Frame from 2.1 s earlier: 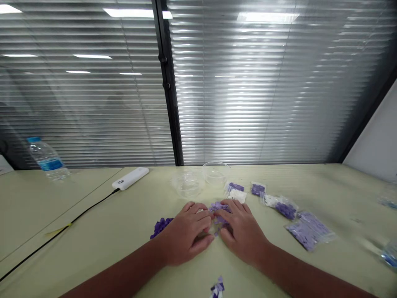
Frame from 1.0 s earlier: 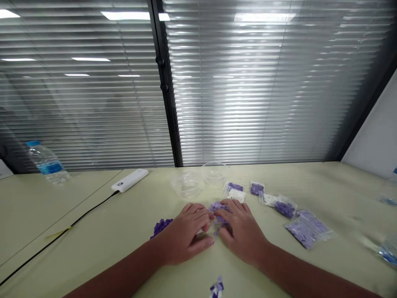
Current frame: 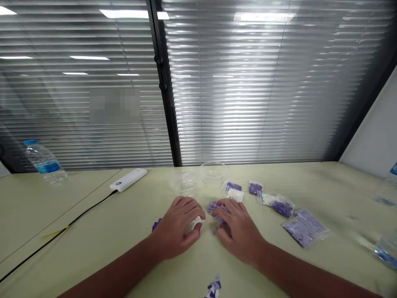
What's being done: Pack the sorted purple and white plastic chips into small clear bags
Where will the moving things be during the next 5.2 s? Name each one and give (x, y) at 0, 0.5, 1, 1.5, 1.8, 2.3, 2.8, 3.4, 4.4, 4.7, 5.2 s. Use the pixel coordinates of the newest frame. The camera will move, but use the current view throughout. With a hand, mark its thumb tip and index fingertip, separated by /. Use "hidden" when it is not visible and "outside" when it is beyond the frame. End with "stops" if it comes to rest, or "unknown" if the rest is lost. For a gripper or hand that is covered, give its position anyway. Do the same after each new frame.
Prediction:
pile of dark purple chips: (157, 225) (157, 225) (157, 225) (157, 225) (157, 225) (157, 225) (166, 232) (162, 234) (162, 233) (159, 231) (159, 231)
small clump of mixed purple and white chips: (214, 287) (212, 270) (207, 253) (206, 256) (207, 255) (206, 264) stops
left hand: (198, 224)/(206, 224) (210, 273)/(198, 259) (207, 253)/(187, 252) (207, 256)/(190, 254) (207, 255)/(191, 253) (208, 241)/(187, 249) (177, 251)/(152, 249) (169, 236)/(162, 244) (163, 257)/(166, 269) (150, 264)/(162, 258) (152, 278)/(166, 253)
right hand: (225, 227)/(214, 218) (224, 227)/(215, 220) (217, 242)/(209, 231) (218, 236)/(211, 224) (215, 246)/(208, 228) (215, 238)/(211, 227) (216, 236)/(212, 230) (217, 235)/(212, 231) (212, 251)/(203, 242) stops

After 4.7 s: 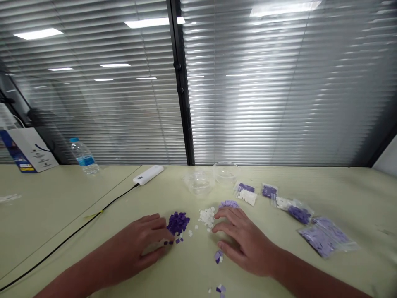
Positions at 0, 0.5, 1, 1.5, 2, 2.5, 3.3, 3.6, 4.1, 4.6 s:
left hand: (169, 249)/(179, 245) (171, 260)/(182, 241) (186, 253)/(197, 230) (198, 242)/(205, 225) (201, 248)/(211, 243) (204, 262)/(215, 255) (206, 261)/(218, 249) (205, 260)/(215, 251) (188, 228)/(190, 228) (184, 231)/(202, 218)
right hand: (224, 245)/(216, 236) (223, 245)/(216, 236) (224, 244)/(215, 235) (226, 245)/(217, 238) (234, 251)/(216, 248) (235, 245)/(221, 248) (234, 235)/(222, 240) (234, 236)/(219, 240) (237, 245)/(221, 243) (236, 253)/(215, 253)

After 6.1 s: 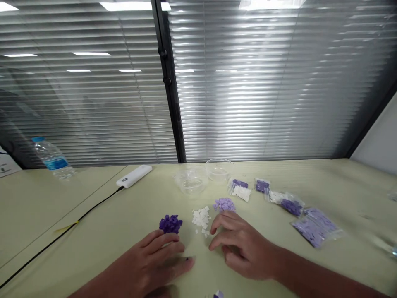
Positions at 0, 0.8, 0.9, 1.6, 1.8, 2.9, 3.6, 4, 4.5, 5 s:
left hand: (171, 297)/(193, 268) outside/(206, 291) outside/(216, 295) (196, 266)/(214, 248) (193, 264)/(210, 241) (173, 234)/(175, 243) (188, 251)/(203, 230) (190, 265)/(205, 241) (180, 236)/(182, 242) (188, 254)/(201, 230)
right hand: (230, 250)/(212, 252) (225, 249)/(211, 249) (225, 248)/(212, 249) (226, 256)/(209, 257) (225, 257)/(210, 259) (223, 271)/(205, 242) (217, 261)/(205, 242) (216, 250)/(206, 240) (217, 253)/(205, 237) (213, 261)/(199, 228)

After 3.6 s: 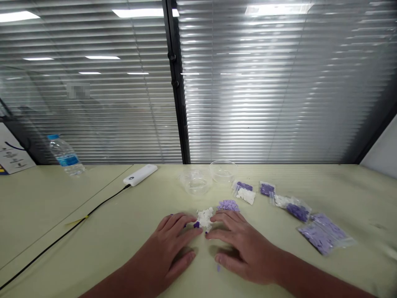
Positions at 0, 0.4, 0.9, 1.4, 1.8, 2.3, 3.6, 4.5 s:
pile of dark purple chips: (175, 220) (173, 219) (178, 224) (183, 225) stops
left hand: (192, 251)/(207, 231) (195, 264)/(209, 241) (185, 235)/(186, 241) (192, 253)/(206, 230) (192, 251)/(202, 237) (191, 259)/(205, 246) unknown
right hand: (221, 263)/(209, 242) (220, 251)/(211, 240) (221, 254)/(209, 238) (217, 261)/(204, 228) (218, 261)/(205, 234) (217, 260)/(204, 232) (223, 265)/(209, 231) (228, 227)/(224, 230)

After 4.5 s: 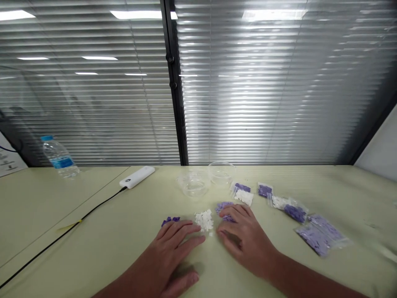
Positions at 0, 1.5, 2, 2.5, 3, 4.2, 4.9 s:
left hand: (194, 277)/(208, 239) (180, 240)/(186, 221) (181, 244)/(184, 229) (182, 228)/(179, 232) (188, 234)/(196, 215) (220, 228)/(225, 206) (219, 236)/(230, 235)
right hand: (226, 229)/(222, 233) (228, 228)/(220, 217) (228, 229)/(219, 219) (221, 231)/(214, 212) (219, 236)/(212, 222) (231, 218)/(224, 202) (231, 223)/(221, 202)

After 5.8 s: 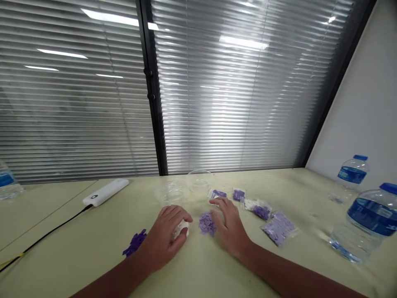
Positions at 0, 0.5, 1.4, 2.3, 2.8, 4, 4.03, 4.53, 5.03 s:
small clear bag of dark purple chips: (262, 212) (261, 211) (116, 261) (99, 236) (104, 239) (111, 251) (111, 251) (104, 244) (99, 242)
pile of dark purple chips: (135, 243) (135, 243) hidden (116, 264) (79, 288) (79, 288) (79, 288) (79, 288) (91, 270)
pile of white chips: (181, 228) (183, 234) hidden (173, 243) stops
left hand: (185, 228)/(193, 227) (187, 231)/(194, 232) (143, 254)/(141, 262) (125, 225)/(119, 231) (127, 231)/(125, 234) (138, 245)/(136, 243) (138, 245)/(135, 243) (131, 234)/(127, 235) (127, 229)/(122, 230)
right hand: (213, 211)/(210, 204) (266, 205)/(268, 202) (158, 249)/(165, 241) (122, 256)/(136, 256) (123, 224)/(138, 238) (117, 229)/(124, 237) (119, 225)/(125, 234) (134, 239)/(155, 253) (124, 261)/(139, 261)

